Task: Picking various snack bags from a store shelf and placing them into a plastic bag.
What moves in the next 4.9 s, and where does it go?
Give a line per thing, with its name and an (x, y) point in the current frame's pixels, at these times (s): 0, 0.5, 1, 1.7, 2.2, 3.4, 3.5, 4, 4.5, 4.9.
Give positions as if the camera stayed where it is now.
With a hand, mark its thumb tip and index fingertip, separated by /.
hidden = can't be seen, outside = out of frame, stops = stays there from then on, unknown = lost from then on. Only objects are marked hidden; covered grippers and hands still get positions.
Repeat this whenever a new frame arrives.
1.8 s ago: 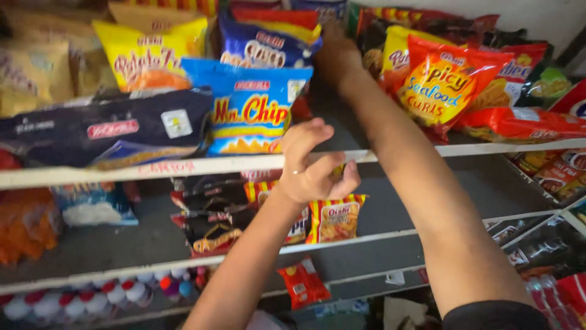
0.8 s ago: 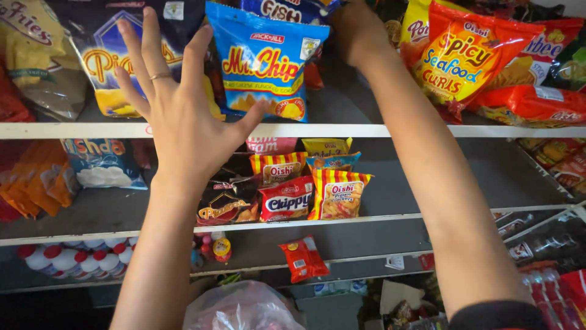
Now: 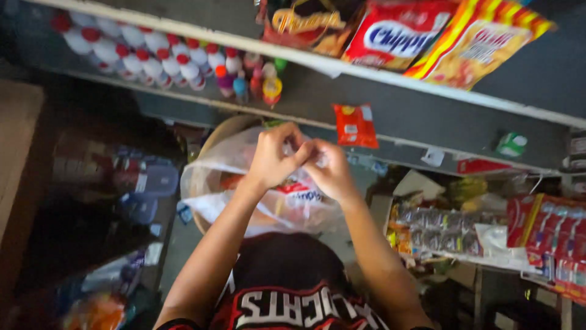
brown chicharon snack bag: hidden (262, 188) (251, 183) (354, 170) hidden hidden hidden hidden hidden hidden
left hand: (308, 145)/(299, 143) (262, 198)/(243, 160) (249, 194)/(231, 161) (298, 200)/(300, 151) unknown
right hand: (299, 161)/(299, 153) (272, 190)/(281, 169) (261, 205)/(273, 167) (320, 184)/(376, 152) unknown

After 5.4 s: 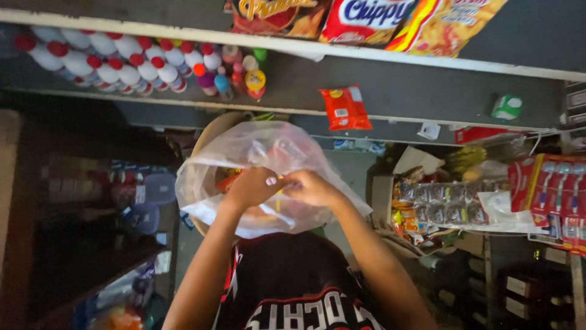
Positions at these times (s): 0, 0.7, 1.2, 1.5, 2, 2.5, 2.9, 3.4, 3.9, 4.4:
red Chippy bag: (301, 196) (298, 189) (273, 200) (293, 195) (388, 201) hidden hidden outside hidden hidden
left hand: (283, 185)/(277, 187) (291, 192)/(283, 192) (261, 209)/(250, 212) (282, 206)/(263, 202) (357, 196)/(358, 158) unknown
right hand: (286, 192)/(280, 182) (301, 190)/(309, 169) (276, 216)/(295, 181) (282, 216)/(321, 160) (334, 208)/(389, 110) unknown

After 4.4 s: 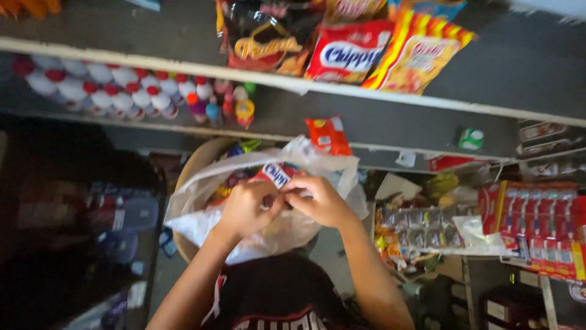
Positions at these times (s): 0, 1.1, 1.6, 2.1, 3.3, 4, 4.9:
red Chippy bag: (276, 176) (263, 200) (277, 183) outside outside hidden hidden
left hand: (280, 202)/(277, 202) (256, 205)/(244, 197) (265, 195)/(258, 158) (493, 48)/outside outside outside (272, 220)/(264, 217)
right hand: (287, 196)/(281, 192) (262, 218)/(272, 192) (274, 211)/(302, 165) (488, 65)/outside outside outside (277, 208)/(274, 205)

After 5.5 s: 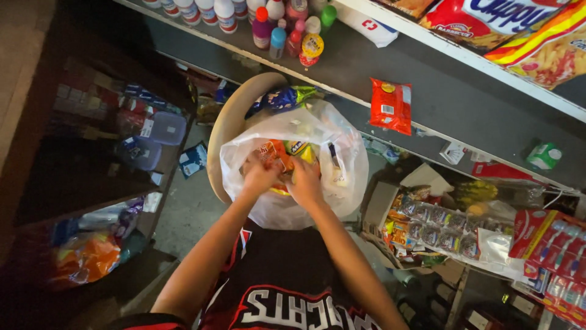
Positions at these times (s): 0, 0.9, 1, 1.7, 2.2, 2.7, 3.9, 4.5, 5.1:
orange Oishi cracker bag: (272, 158) (288, 169) (299, 174) (525, 138) hidden hidden hidden hidden hidden
translucent white plastic bag: (293, 165) (293, 165) (293, 165) (293, 165) (293, 165) (293, 165) (293, 165) (293, 165) (304, 183)
left hand: (285, 174)/(261, 149) (281, 172)/(258, 150) (293, 179)/(278, 146) (510, 155)/(512, 86) unknown
right hand: (287, 176)/(293, 153) (293, 182)/(297, 172) (304, 183)/(306, 172) (475, 158)/(537, 130) unknown

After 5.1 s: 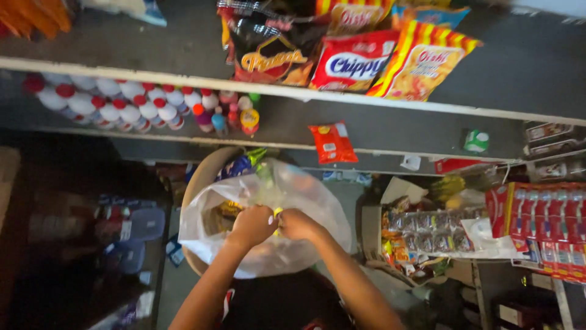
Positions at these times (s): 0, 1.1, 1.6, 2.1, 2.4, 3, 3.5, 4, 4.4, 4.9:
yellow Oishi Potato Fries bag: (277, 220) (270, 216) (259, 216) (283, 187) (418, 102) outside outside outside outside outside
left hand: (274, 220)/(266, 221) (280, 230)/(267, 226) (252, 214)/(246, 206) (269, 196)/(254, 160) (375, 131)/(350, 88) outside outside outside unknown
right hand: (280, 229)/(282, 227) (276, 223)/(277, 195) (279, 225)/(277, 188) (303, 184)/(312, 151) (434, 114)/(472, 87) outside outside outside unknown

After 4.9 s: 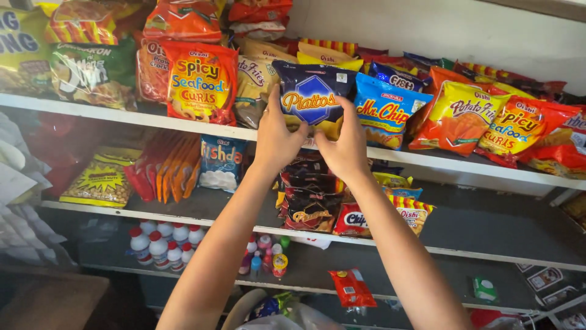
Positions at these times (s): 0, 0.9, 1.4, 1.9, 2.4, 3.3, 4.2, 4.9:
dark blue Piattos bag: (311, 99) (284, 200) (284, 311) outside outside outside hidden hidden
yellow Oishi Potato Fries bag: (330, 61) (330, 61) (330, 61) (330, 61) (330, 61) (330, 61) (334, 75) (327, 271)
translucent white plastic bag: (288, 319) (288, 319) (288, 319) outside outside (279, 295) stops
left hand: (305, 125)/(272, 84) (275, 216)/(250, 186) (278, 320)/(258, 295) outside outside/(268, 312) (322, 128)/(309, 106) (316, 111)/(303, 76) (309, 284)/(299, 263)
right hand: (318, 132)/(337, 98) (299, 220)/(306, 194) outside/(301, 307) outside (310, 320)/(311, 287) (321, 131)/(339, 113) (327, 116)/(350, 85) (327, 300)/(350, 272)

